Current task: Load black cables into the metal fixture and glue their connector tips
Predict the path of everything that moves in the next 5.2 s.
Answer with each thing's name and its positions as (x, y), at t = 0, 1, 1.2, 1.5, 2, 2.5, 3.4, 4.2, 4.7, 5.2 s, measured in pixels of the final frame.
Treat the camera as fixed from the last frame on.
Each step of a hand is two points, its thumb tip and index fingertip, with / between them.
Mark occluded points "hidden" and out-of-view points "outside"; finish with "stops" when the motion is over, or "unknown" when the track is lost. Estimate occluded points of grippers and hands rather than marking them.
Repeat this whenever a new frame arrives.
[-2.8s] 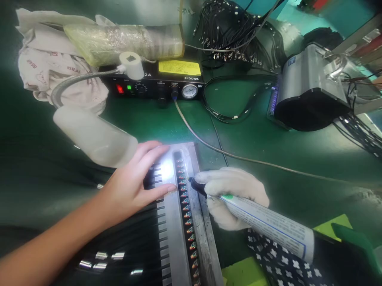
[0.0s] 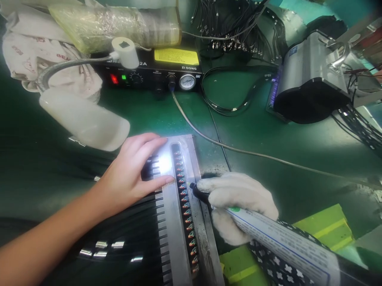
glue tube with black nozzle: (272, 237) (271, 243) (266, 248) (271, 244) (267, 232) (272, 252) (274, 257) (273, 245) (284, 262) (279, 265)
left hand: (171, 178)/(167, 142) (171, 174)/(165, 141) (174, 190)/(167, 162) (190, 257)/(183, 192) (185, 252)/(181, 193) (185, 251)/(184, 191) (183, 249)/(182, 191) (189, 253)/(179, 193) (188, 256)/(175, 194) (188, 253)/(176, 193)
right hand: (215, 200)/(212, 207) (210, 207)/(210, 210) (212, 208)/(210, 214) (213, 207)/(211, 210) (211, 198)/(211, 202) (216, 215)/(212, 215) (215, 215)/(213, 220) (215, 209)/(214, 210) (223, 218)/(219, 223) (216, 222)/(217, 227)

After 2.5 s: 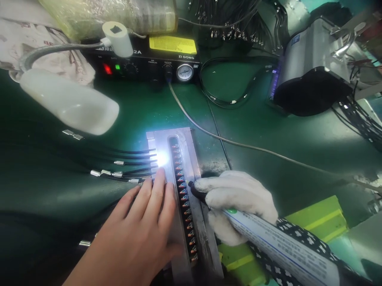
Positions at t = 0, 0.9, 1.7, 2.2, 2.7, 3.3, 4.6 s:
glue tube with black nozzle: (269, 240) (271, 245) (270, 233) (281, 249) (276, 252) (274, 249) (280, 266)
left hand: (183, 241)/(181, 183) (181, 239)/(180, 183) (187, 243)/(177, 185) stops
right hand: (214, 205)/(210, 206) (213, 206)/(211, 211) (213, 200)/(211, 201) (220, 209)/(217, 213) (214, 212)/(215, 218) (215, 214)/(213, 214) (219, 223)/(216, 223)

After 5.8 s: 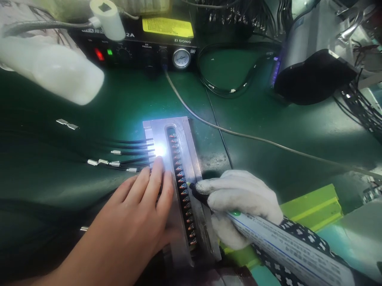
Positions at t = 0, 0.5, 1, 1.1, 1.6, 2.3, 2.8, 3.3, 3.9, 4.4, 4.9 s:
glue tube with black nozzle: (273, 241) (274, 246) (274, 238) (274, 238) (274, 236) (276, 245) (281, 262) (281, 261) (279, 268) (279, 256) (295, 280)
left hand: (186, 227)/(171, 175) (185, 230)/(171, 175) (185, 228)/(172, 174) (184, 225)/(173, 175) (183, 225)/(173, 175) (184, 219)/(172, 175) (175, 272)/(181, 217) (172, 258)/(182, 215) (170, 259)/(183, 213) (174, 261)/(184, 214) (170, 261)/(184, 214)
right hand: (215, 204)/(212, 205) (214, 211)/(211, 211) (212, 208)/(210, 204) (213, 208)/(211, 204) (213, 206)/(211, 206) (217, 206)/(213, 212) (218, 218)/(213, 220) (217, 220)/(213, 222) (215, 225)/(213, 219) (215, 217)/(212, 215) (224, 240)/(220, 233)

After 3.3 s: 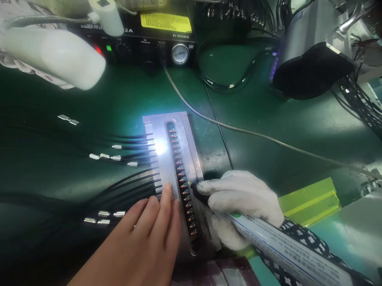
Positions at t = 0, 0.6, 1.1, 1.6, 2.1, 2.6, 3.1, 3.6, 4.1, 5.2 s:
glue tube with black nozzle: (275, 242) (273, 249) (273, 238) (287, 257) (277, 255) (280, 259) (288, 260) (284, 268) (286, 267) (288, 272)
left hand: (172, 246)/(182, 206) (170, 248)/(183, 204) (174, 249)/(183, 205) (171, 249)/(184, 204) (170, 248)/(185, 204) (172, 247)/(185, 205) (173, 250)/(184, 206) (180, 283)/(183, 229) outside/(185, 232) (179, 284)/(187, 228)
right hand: (215, 208)/(211, 209) (213, 212)/(212, 207) (213, 206)/(210, 204) (221, 225)/(218, 219) (214, 218)/(213, 215) (213, 219)/(216, 220) (222, 222)/(219, 218) (216, 232)/(217, 227) stops

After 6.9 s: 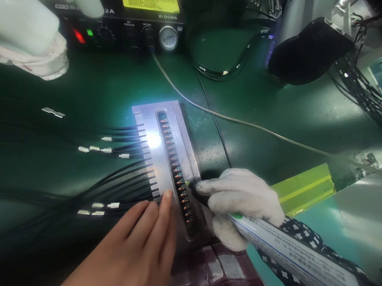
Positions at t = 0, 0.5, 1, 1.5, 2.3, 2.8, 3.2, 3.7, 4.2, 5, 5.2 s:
glue tube with black nozzle: (276, 242) (274, 244) (276, 247) (277, 246) (276, 240) (277, 241) (278, 241) (306, 274) (280, 268) (280, 273) (274, 277)
left hand: (172, 261)/(181, 219) (175, 260)/(181, 216) (171, 257)/(179, 216) (172, 257)/(181, 216) (177, 269)/(177, 216) (179, 268)/(178, 214) (174, 261)/(179, 214) (176, 267)/(186, 224) (182, 272)/(186, 228) (178, 267)/(186, 226) (175, 267)/(186, 226)
right hand: (211, 218)/(204, 207) (212, 221)/(208, 209) (209, 217)/(207, 212) (212, 215)/(211, 212) (213, 214)/(205, 206) (209, 220)/(204, 206) (209, 218)/(204, 204) (229, 231)/(224, 233) (213, 229)/(212, 227) (211, 229)/(216, 230) (206, 234)/(215, 233)

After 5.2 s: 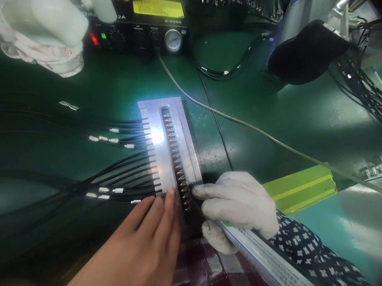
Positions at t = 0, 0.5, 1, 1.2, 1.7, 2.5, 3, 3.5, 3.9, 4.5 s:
glue tube with black nozzle: (263, 254) (265, 243) (284, 257) (274, 258) (265, 261) (270, 269) (269, 261) (284, 282) (270, 275) (272, 282)
left hand: (172, 246)/(183, 211) (174, 249)/(183, 213) (178, 262)/(183, 216) (178, 279)/(183, 230) (174, 274)/(184, 230) (178, 272)/(185, 228) (181, 278)/(183, 228) (183, 283)/(189, 244) (183, 279)/(187, 242) (186, 276)/(188, 243)
right hand: (201, 217)/(210, 217) (205, 210)/(207, 209) (218, 225)/(220, 220) (213, 216)/(215, 220) (204, 222)/(210, 220) (209, 225)/(209, 224) (209, 218)/(209, 219) (217, 237)/(218, 236) (206, 234)/(212, 230) (207, 233)/(211, 234)

